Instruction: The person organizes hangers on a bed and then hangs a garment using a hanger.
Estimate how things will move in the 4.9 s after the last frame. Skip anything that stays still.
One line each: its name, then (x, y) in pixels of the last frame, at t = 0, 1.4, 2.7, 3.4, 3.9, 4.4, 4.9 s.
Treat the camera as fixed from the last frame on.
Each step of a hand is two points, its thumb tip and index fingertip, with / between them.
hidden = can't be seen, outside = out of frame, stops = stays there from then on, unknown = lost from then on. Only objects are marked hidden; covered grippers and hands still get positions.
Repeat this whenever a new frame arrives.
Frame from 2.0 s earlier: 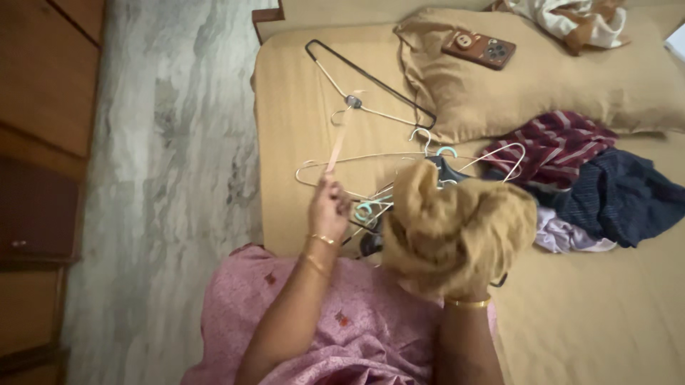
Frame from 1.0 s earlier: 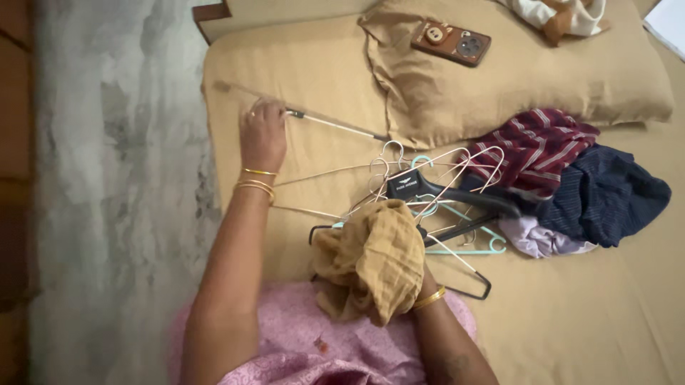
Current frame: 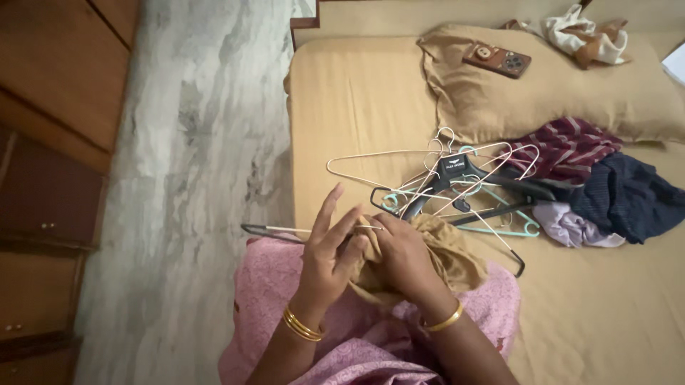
tan cloth: (428, 257) (405, 231) (412, 225) (433, 206) (479, 201) (451, 213) (373, 254)
black and white hanger: (348, 232) (401, 209) (405, 214) (386, 225) (359, 212) (367, 229) (379, 173)
left hand: (361, 235)/(356, 208) (364, 255)/(368, 242) (355, 255)/(365, 233) (334, 262)/(334, 252) (301, 250)/(304, 238) (304, 256)/(307, 252) (340, 223)/(345, 214)
right hand: (363, 255)/(362, 225) (416, 217)/(418, 201) (407, 219)/(420, 199) (457, 202)/(460, 178) (530, 180)/(542, 161) (488, 182)/(489, 168) (386, 228)/(380, 216)

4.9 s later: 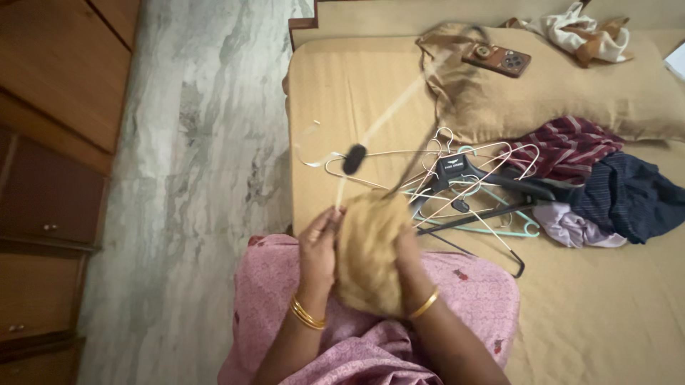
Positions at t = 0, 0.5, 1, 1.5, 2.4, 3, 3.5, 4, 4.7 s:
tan cloth: (372, 251) (444, 208) (361, 273) (367, 267) (454, 206) (466, 193) (428, 217) (369, 257) (391, 249)
black and white hanger: (377, 169) (370, 211) (359, 164) (257, 185) (364, 233) (344, 229) (363, 243) (344, 224) (354, 264)
left hand: (338, 220)/(344, 211) (316, 244)/(327, 240) (344, 222)/(350, 212) (320, 214)/(317, 200) (356, 234)/(348, 226) (331, 231)/(327, 219) (347, 237)/(349, 231) (338, 232)/(334, 227) (362, 261)/(359, 255)
right hand: (385, 225)/(379, 212) (483, 157)/(461, 149) (354, 233)/(344, 232) (367, 264)/(356, 231) (420, 231)/(425, 198) (479, 190)/(499, 170) (488, 195)/(482, 175) (384, 247)/(387, 225) (382, 244)/(396, 222)

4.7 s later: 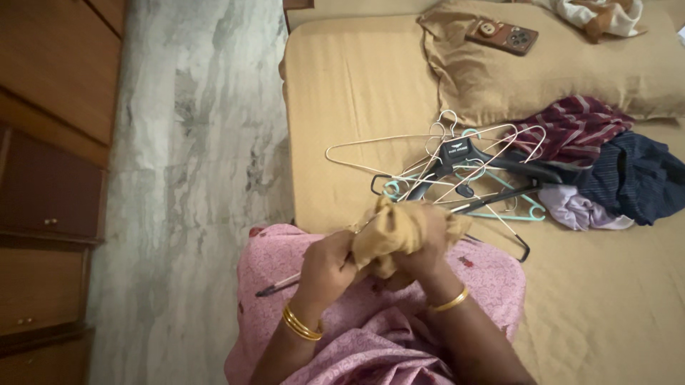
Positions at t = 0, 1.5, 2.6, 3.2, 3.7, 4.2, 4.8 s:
tan cloth: (391, 237) (363, 281) (373, 275) (362, 276) (375, 249) (441, 222) (459, 204)
black and white hanger: (353, 255) (350, 220) (353, 233) (344, 220) (338, 223) (376, 224) (426, 206)
left hand: (361, 251)/(358, 245) (327, 227)/(323, 213) (335, 228)/(338, 218) (316, 225)/(321, 222) (323, 231)/(324, 218) (363, 225)/(364, 215) (404, 207)/(407, 193)
right hand: (382, 233)/(396, 210) (358, 303)/(349, 254) (383, 255)/(385, 237) (356, 272)/(370, 246) (380, 242)/(385, 219) (470, 180)/(457, 173) (482, 180)/(470, 178)

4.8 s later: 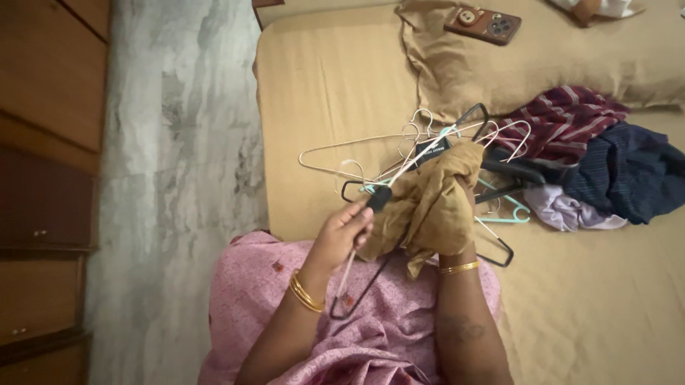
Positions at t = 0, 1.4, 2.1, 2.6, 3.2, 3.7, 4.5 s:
tan cloth: (433, 205) (388, 213) (389, 214) (427, 202) (458, 202) (515, 232) (538, 211)
black and white hanger: (392, 211) (381, 167) (392, 166) (388, 89) (356, 92) stops
left hand: (367, 213)/(373, 196) (363, 233)/(370, 216) (348, 229)/(357, 207) (355, 98)/(360, 89) (374, 131)/(369, 116) (372, 202)/(367, 194) (384, 237)/(374, 211)
right hand: (458, 179)/(444, 177) (416, 188)/(415, 180) (402, 194)/(407, 174) (479, 183)/(473, 170) (485, 192)/(471, 178) (545, 208)/(536, 190) (576, 202)/(574, 185)

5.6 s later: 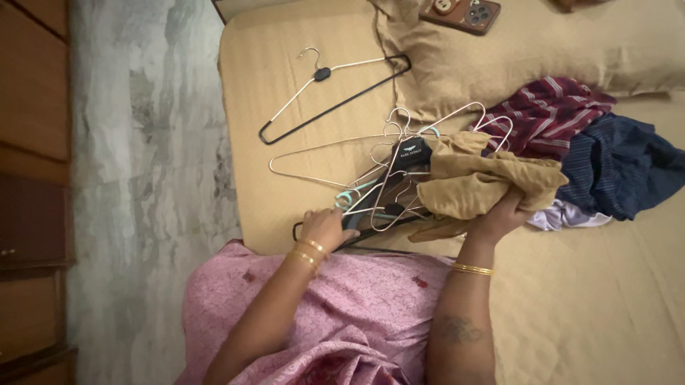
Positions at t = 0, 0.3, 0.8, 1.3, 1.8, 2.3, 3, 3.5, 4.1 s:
tan cloth: (484, 184) (497, 186) (521, 185) (459, 155) (446, 157) (447, 154) (452, 149) (506, 170) (482, 199)
black and white hanger: (393, 225) (397, 231) (333, 244) (354, 61) (327, 84) (330, 84) stops
black and white hanger: hidden hidden (370, 214) (370, 214) (370, 214) (370, 214) (370, 214) (370, 214) (395, 204)
rose-gold wire hanger: (420, 155) (423, 161) (421, 156) (410, 150) (410, 152) (409, 151) (406, 151) (418, 167) (416, 164)
left hand: (355, 233)/(342, 211) (335, 232)/(336, 225) (252, 255)/(258, 241) (299, 99)/(305, 89) (281, 93)/(285, 85) (277, 123)/(276, 117) (269, 138)/(270, 140) (308, 143)/(304, 130) (368, 196)/(367, 193)
right hand: (521, 181)/(527, 170) (538, 186)/(542, 173) (584, 210)/(571, 181) (490, 146)/(510, 135) (474, 146)/(485, 133) (476, 143)/(486, 131) (481, 139)/(490, 128) (540, 153)/(562, 150) (467, 180)/(471, 182)

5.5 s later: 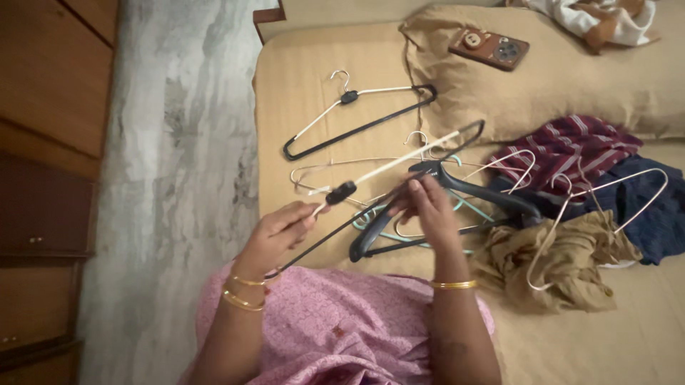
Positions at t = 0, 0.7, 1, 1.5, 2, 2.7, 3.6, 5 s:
black and white hanger: (355, 205) (360, 91) (357, 101) (349, 91) (378, 35) (356, 98) (354, 107) (354, 107)
thick black suit hanger: (430, 176) (430, 176) (430, 176) (430, 176) (430, 176) (430, 176) (430, 176) (334, 77)
left hand: (312, 222)/(323, 211) (284, 149)/(284, 141) (290, 140)/(286, 135) (285, 142)/(283, 136) (248, 112)/(272, 99) (296, 156)/(285, 147) (344, 193)/(338, 187) (321, 173)/(312, 148)
right hand: (417, 182)/(407, 173) (415, 96)/(413, 102) (398, 103)/(397, 106) (391, 92)/(392, 90) (336, 65)/(324, 54) (343, 130)/(333, 127) (475, 174)/(489, 159) (529, 153)/(534, 147)

